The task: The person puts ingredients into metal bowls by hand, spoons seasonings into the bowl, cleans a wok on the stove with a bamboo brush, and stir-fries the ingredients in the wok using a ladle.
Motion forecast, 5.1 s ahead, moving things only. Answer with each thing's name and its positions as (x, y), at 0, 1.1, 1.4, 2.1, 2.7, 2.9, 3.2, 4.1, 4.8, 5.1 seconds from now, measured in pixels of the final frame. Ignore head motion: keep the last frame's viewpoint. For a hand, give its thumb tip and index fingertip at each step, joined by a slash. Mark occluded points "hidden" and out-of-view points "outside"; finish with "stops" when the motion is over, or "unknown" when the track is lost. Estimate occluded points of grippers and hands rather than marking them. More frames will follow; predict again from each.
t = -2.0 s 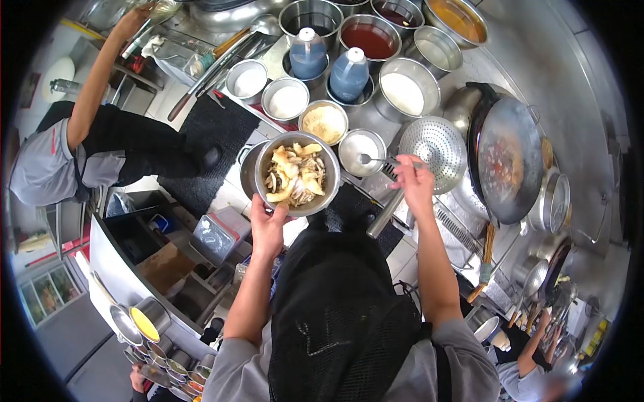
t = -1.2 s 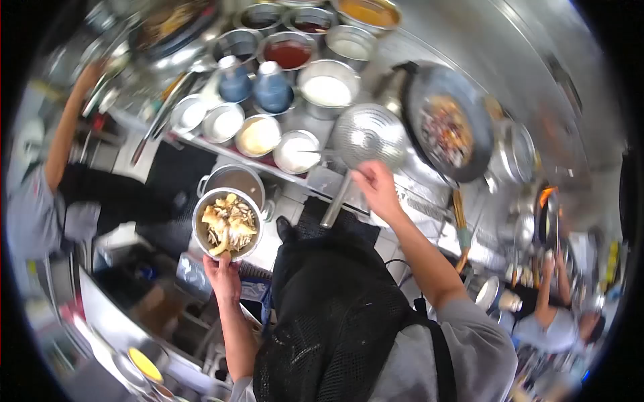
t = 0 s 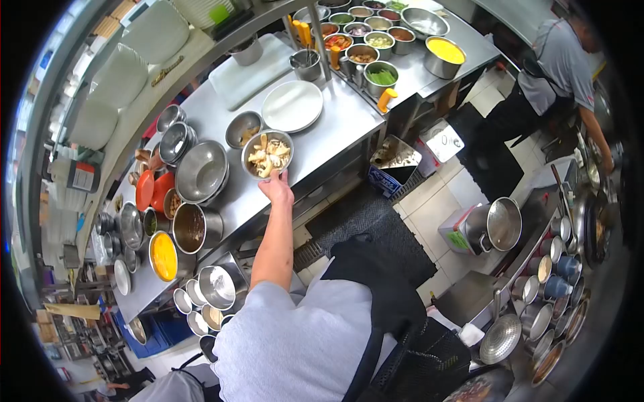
small metal bowl: (243, 130) (247, 101) (276, 95) (219, 116) hidden hidden hidden hidden hidden hidden
white folded cloth: hidden hidden hidden hidden (470, 338) (470, 338) (470, 338) (480, 342) (485, 344) (487, 355)
left hand: (275, 166)/(267, 170) (235, 107)/(230, 105) (262, 100)/(257, 94) (220, 113)/(215, 127) (437, 198)/(446, 199) (466, 257)/(475, 260) (462, 337)/(467, 343) (481, 339)/(481, 339) (488, 344)/(484, 342) (492, 355)/(485, 354)
right hand: (433, 328)/(433, 329) (428, 309)/(429, 302) (432, 311)/(433, 305) (429, 317)/(430, 312) (385, 392)/(387, 392) (367, 390)/(369, 398) (367, 395)/outside outside outside outside

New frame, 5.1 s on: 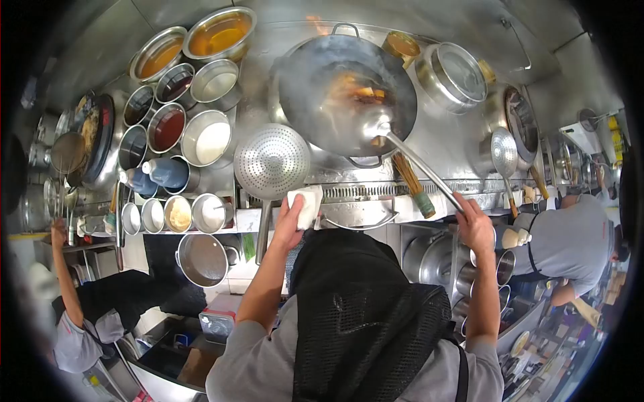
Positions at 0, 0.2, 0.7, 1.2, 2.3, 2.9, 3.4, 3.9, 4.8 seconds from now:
long metal ladle: (415, 159) (446, 168) (408, 129) (437, 144) (429, 156) (415, 70) (379, 65) (377, 73) (370, 65)
white folded cloth: (306, 205) (319, 193) (363, 163) (360, 165) (355, 166) (338, 186) (324, 211) (320, 216) (319, 218)
large black wok: (347, 96) (347, 96) (349, 95) (347, 96) (349, 95) (350, 104) (343, 119) stops
left hand: (299, 196)/(305, 193) (302, 182)/(319, 180) (357, 152)/(361, 153) (364, 156)/(361, 155) (361, 156)/(359, 155) (340, 175)/(341, 175) (328, 200)/(331, 200) (324, 204)/(332, 202) (323, 205)/(337, 200)
right hand: (461, 215)/(459, 194) (492, 232)/(491, 208) (448, 177)/(444, 158) (458, 201)/(462, 184) (427, 235)/(440, 218) (431, 138)/(440, 114) (414, 118)/(414, 89) (423, 133)/(422, 101) (425, 130)/(421, 94)

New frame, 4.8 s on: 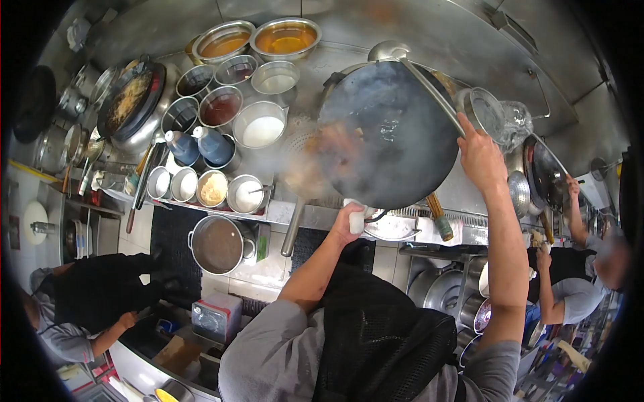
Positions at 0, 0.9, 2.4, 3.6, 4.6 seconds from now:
long metal ladle: (429, 86) (410, 72) (499, 132) (466, 177) (467, 189)
white folded cloth: (355, 216) (353, 218) (399, 181) stops
large black wok: (388, 135) (382, 129) (417, 118) (412, 121) (402, 116)
bamboo wok brush: (440, 217) (440, 217) (440, 217) (440, 217) (437, 202)
left hand: (361, 205)/(373, 204) (356, 206)/(369, 203) (403, 169)/(399, 172) (401, 171)/(399, 172) (401, 164)/(402, 169)
right hand: (464, 142)/(463, 115) (457, 125)/(451, 96) (500, 154)/(505, 151) (492, 209)/(484, 205) (436, 216)/(443, 211)

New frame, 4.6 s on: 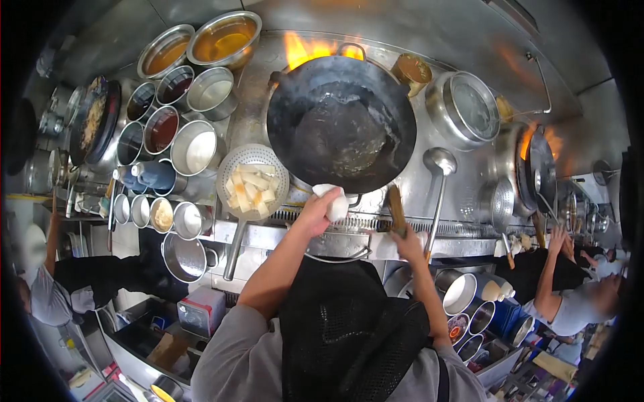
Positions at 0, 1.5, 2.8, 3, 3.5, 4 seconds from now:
large black wok: (341, 126) (331, 120) (330, 120) (330, 118) (334, 118) (338, 119)
bamboo wok brush: (397, 215) (329, 102) (318, 136) (389, 150) (359, 160) (313, 144)
right hand: (393, 233)/(404, 224) (332, 127)/(342, 110) (321, 153)/(328, 133) (402, 170)/(402, 144) (377, 181)/(378, 159) (327, 167)/(328, 145)

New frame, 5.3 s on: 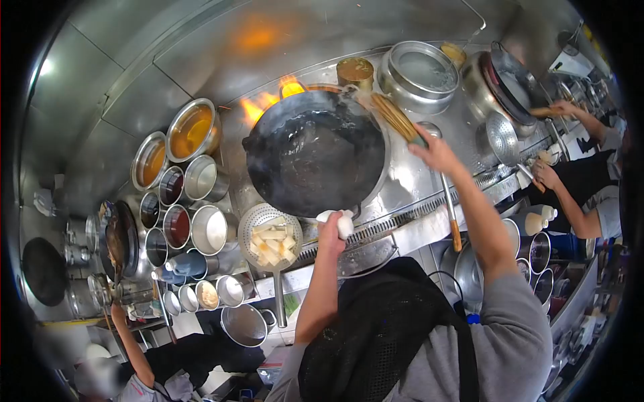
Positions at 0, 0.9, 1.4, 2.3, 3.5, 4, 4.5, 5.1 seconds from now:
white folded cloth: (340, 222) (362, 231) (349, 229) (330, 222) (331, 221) (337, 222) (324, 249) (314, 278)
large black wok: (315, 155) (375, 132) (333, 133) (315, 154) (307, 147) (306, 153) stops
bamboo wok brush: (399, 122) (396, 141) (386, 173) (447, 173) (395, 64) (291, 148) (347, 114) (415, 177)
left hand: (337, 210)/(339, 209) (377, 225)/(357, 214) (354, 218)/(331, 212) (334, 213)/(332, 212) (329, 215)/(312, 209) (319, 208)/(319, 217) (300, 238)/(309, 235) (315, 282)/(307, 276)
right hand: (413, 153)/(416, 125) (430, 153)/(413, 142) (410, 200)/(402, 176) (457, 216)/(469, 180) (415, 87)/(402, 63) (296, 168)/(299, 146) (346, 147)/(348, 131) (411, 206)/(423, 191)

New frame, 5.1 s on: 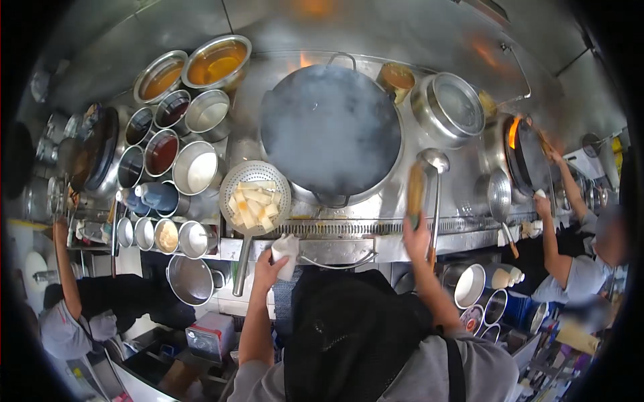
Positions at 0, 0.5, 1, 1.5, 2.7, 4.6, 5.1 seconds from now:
long metal ladle: (437, 203) (446, 203) (442, 96) (204, 96) (198, 89) (373, 228) (437, 234)
bamboo wok brush: (416, 195) (394, 221) stops
left hand: (287, 259)/(281, 251) (287, 260)/(263, 249) (263, 313)/(253, 313) (216, 318)/(217, 319) (209, 309)/(208, 310) (246, 393)/(239, 389) (358, 322)/(365, 314)
right hand: (406, 219)/(420, 210) (440, 221)/(449, 211) (437, 147)/(447, 124) (208, 130)/(217, 120) (205, 108)/(208, 113) (374, 275)/(383, 263) (425, 277)/(432, 264)

